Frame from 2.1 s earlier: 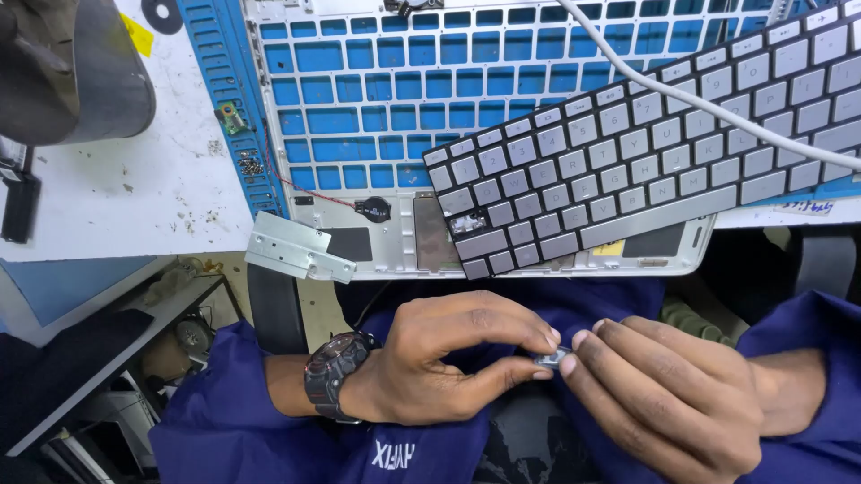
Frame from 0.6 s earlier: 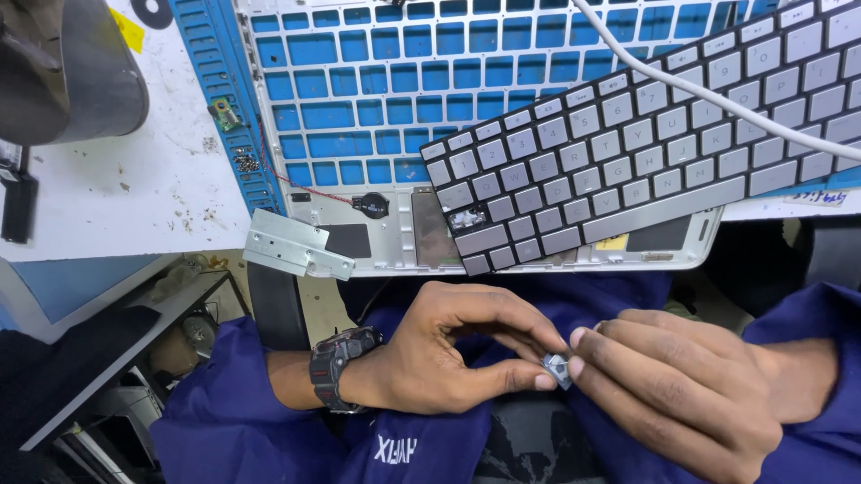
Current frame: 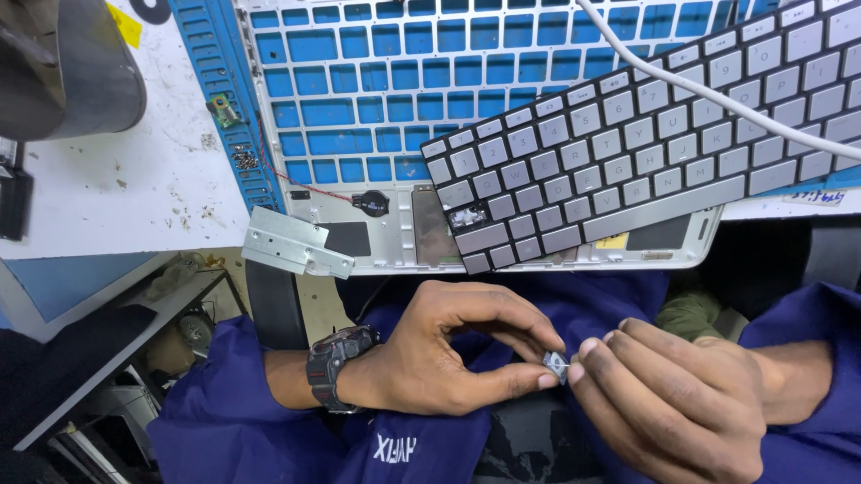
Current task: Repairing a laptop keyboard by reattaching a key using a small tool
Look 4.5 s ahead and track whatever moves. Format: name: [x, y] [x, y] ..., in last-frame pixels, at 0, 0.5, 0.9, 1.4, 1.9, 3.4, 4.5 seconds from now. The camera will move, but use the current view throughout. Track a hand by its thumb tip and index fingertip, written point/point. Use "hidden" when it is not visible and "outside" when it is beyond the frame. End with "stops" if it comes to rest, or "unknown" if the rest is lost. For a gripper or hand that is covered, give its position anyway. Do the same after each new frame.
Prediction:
small silver keycap: [556, 366] [554, 361] [551, 358] [549, 358] [550, 356] [401, 290] [405, 250]
left hand: [557, 382]/[561, 345] [552, 375]/[554, 343] [551, 373]/[552, 338] [550, 375]/[552, 342] [553, 368]/[554, 343] [386, 295]/[397, 304] [404, 253]/[398, 257]
right hand: [582, 366]/[578, 370] [580, 363]/[571, 378] [573, 361]/[567, 374] [576, 377]/[559, 375] [574, 380]/[565, 366] [475, 240]/[470, 231] [491, 233]/[482, 215]

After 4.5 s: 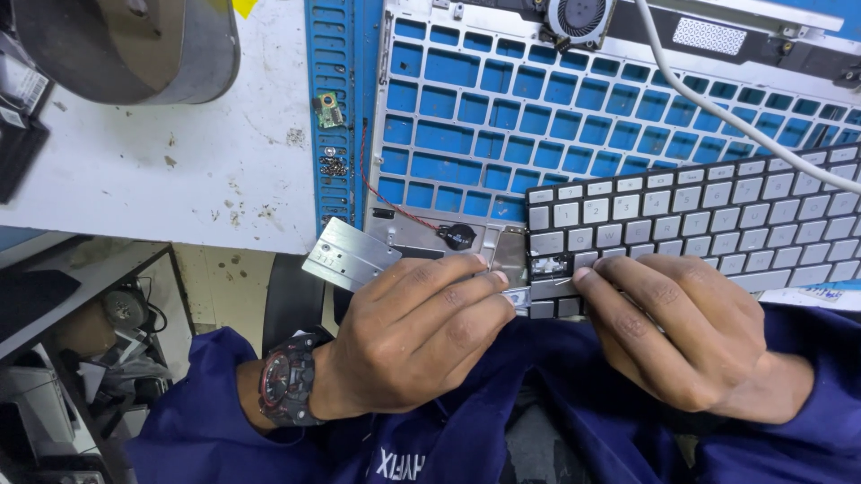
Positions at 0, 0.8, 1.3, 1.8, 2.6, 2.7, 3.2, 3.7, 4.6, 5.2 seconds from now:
small silver keycap: [515, 298] [522, 300] [525, 303] [521, 294] [524, 294] [524, 294] [517, 282] [519, 288] [516, 283] [478, 203]
thin metal pin tool: [562, 281] [579, 296] hidden hidden hidden hidden hidden hidden [638, 403] hidden
left hand: [510, 300]/[509, 305] [516, 302]/[509, 301] [518, 303]/[510, 308] [501, 306]/[511, 302] [506, 303]/[513, 302] [507, 295]/[513, 302] [504, 283]/[506, 291] [511, 320]/[503, 318] [513, 324]/[518, 316] [495, 236]/[491, 236]
right hand: [593, 291]/[580, 270] [600, 319]/[596, 302] [609, 326]/[578, 303] [667, 285]/[619, 274] [637, 284]/[609, 272] [635, 285]/[608, 273] [650, 263]/[603, 253] [644, 330]/[602, 308] [695, 451]/[669, 418] [793, 317]/[786, 332]

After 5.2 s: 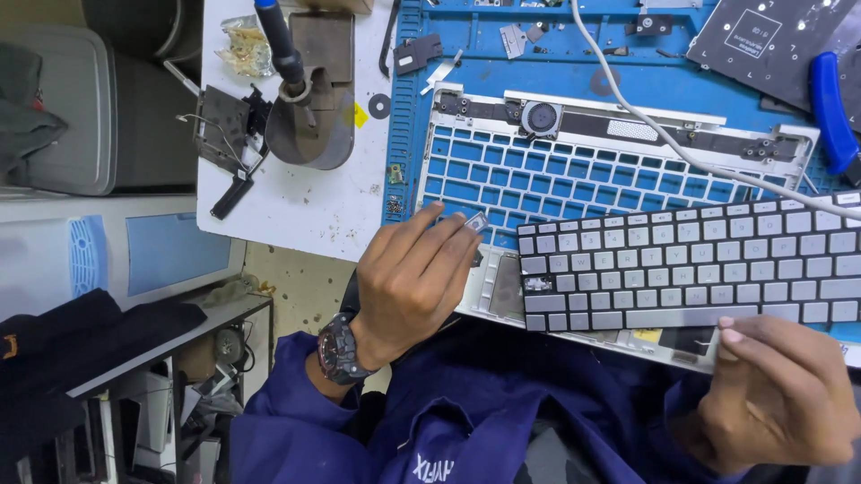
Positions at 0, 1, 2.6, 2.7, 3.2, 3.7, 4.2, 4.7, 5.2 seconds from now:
green precision screwdriver: outside outside hidden outside [587, 334] [612, 320] [573, 342] [560, 332] [550, 334]
thin metal pin tool: hidden [500, 318] [584, 342] [584, 342] hidden hidden hidden hidden hidden
left hand: [476, 232]/[472, 231] [480, 321]/[494, 316] [559, 335]/[544, 236] [555, 324]/[543, 234] [554, 320]/[538, 230] [550, 317]/[533, 232] [551, 318]/[538, 236] [550, 312]/[538, 235] [545, 301]/[541, 240]
right hand: [730, 319]/[731, 335] [505, 351]/[508, 337] unknown

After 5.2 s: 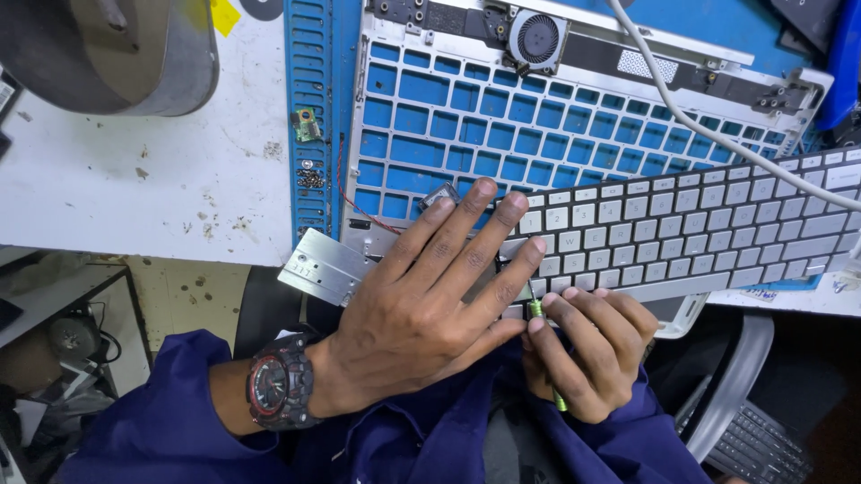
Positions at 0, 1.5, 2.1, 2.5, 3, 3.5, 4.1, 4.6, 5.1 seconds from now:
laptop keyboard with silver keys: [686, 235] [686, 235] [686, 235] [662, 255] [685, 253] [698, 277] [683, 251] [675, 250] [672, 248]
green precision screwdriver: [546, 350] [662, 399] outside [657, 356] [710, 335] [744, 418] [598, 318] [591, 315] [591, 316]
left hand: [540, 312]/[541, 240] [535, 337]/[548, 245] [500, 402]/[521, 358] [443, 363]/[450, 355] [525, 431]/[492, 358] [547, 360]/[539, 292] [516, 318]/[506, 268] [514, 318]/[500, 240] [518, 317]/[511, 245]
right hand: [532, 336]/[534, 325] [608, 374]/[640, 387] outside [601, 363]/[610, 277] [625, 350]/[651, 259] [640, 401]/[687, 357] [599, 349]/[595, 318] [592, 332]/[586, 307] [591, 334]/[584, 313]

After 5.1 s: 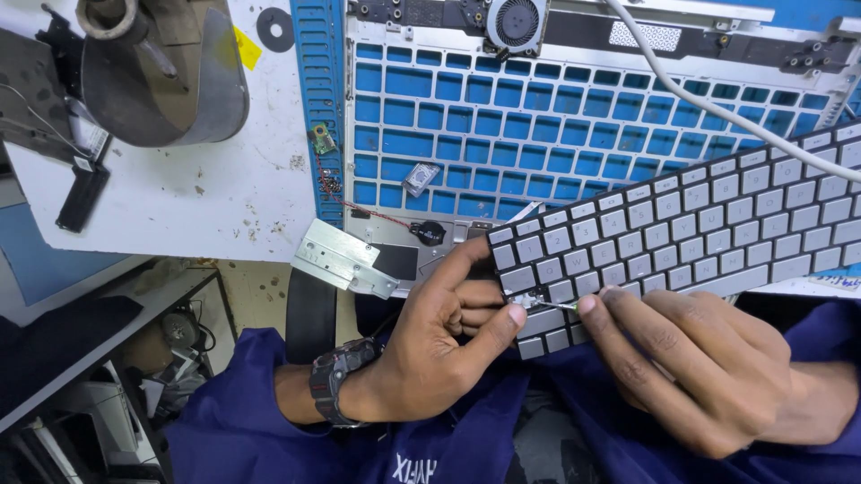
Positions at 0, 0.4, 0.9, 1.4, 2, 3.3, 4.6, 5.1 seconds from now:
laptop keyboard with silver keys: [696, 237] [698, 246] [680, 252] [679, 255] [679, 256] [676, 259] [689, 252] [677, 242]
green precision screwdriver: [592, 309] [639, 367] [618, 389] [611, 390] [598, 391] [592, 389] [693, 325] [643, 291]
left hand: [520, 310]/[517, 240] [531, 307]/[527, 270] [535, 309]/[529, 257] [533, 309]/[530, 250] [533, 309]/[529, 248] [533, 309]/[532, 252] [535, 317]/[529, 251] [524, 306]/[527, 245]
right hand: [592, 327]/[586, 306] [619, 370]/[605, 354] [588, 376]/[583, 364] [578, 385]/[580, 356] [565, 380]/[573, 363] [569, 371]/[568, 368] [629, 334]/[623, 315] [603, 302]/[592, 281]

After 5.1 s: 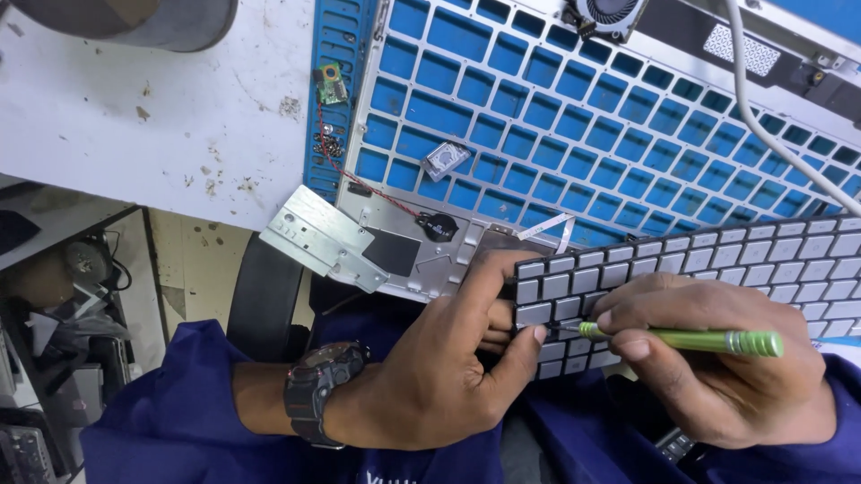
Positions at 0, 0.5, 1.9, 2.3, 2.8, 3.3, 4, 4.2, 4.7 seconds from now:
laptop keyboard with silver keys: [713, 289] [712, 291] [693, 293] [688, 292] [685, 288] [696, 296] stops
green precision screwdriver: [675, 339] [673, 349] [680, 421] [685, 381] [579, 380] [667, 295] [649, 278] stops
right hand: [627, 342]/[616, 315] [619, 349]/[607, 326] [646, 427]/[617, 385] [633, 383]/[613, 344] [558, 410]/[585, 385] [612, 305]/[609, 305] [606, 289]/[600, 294] stops

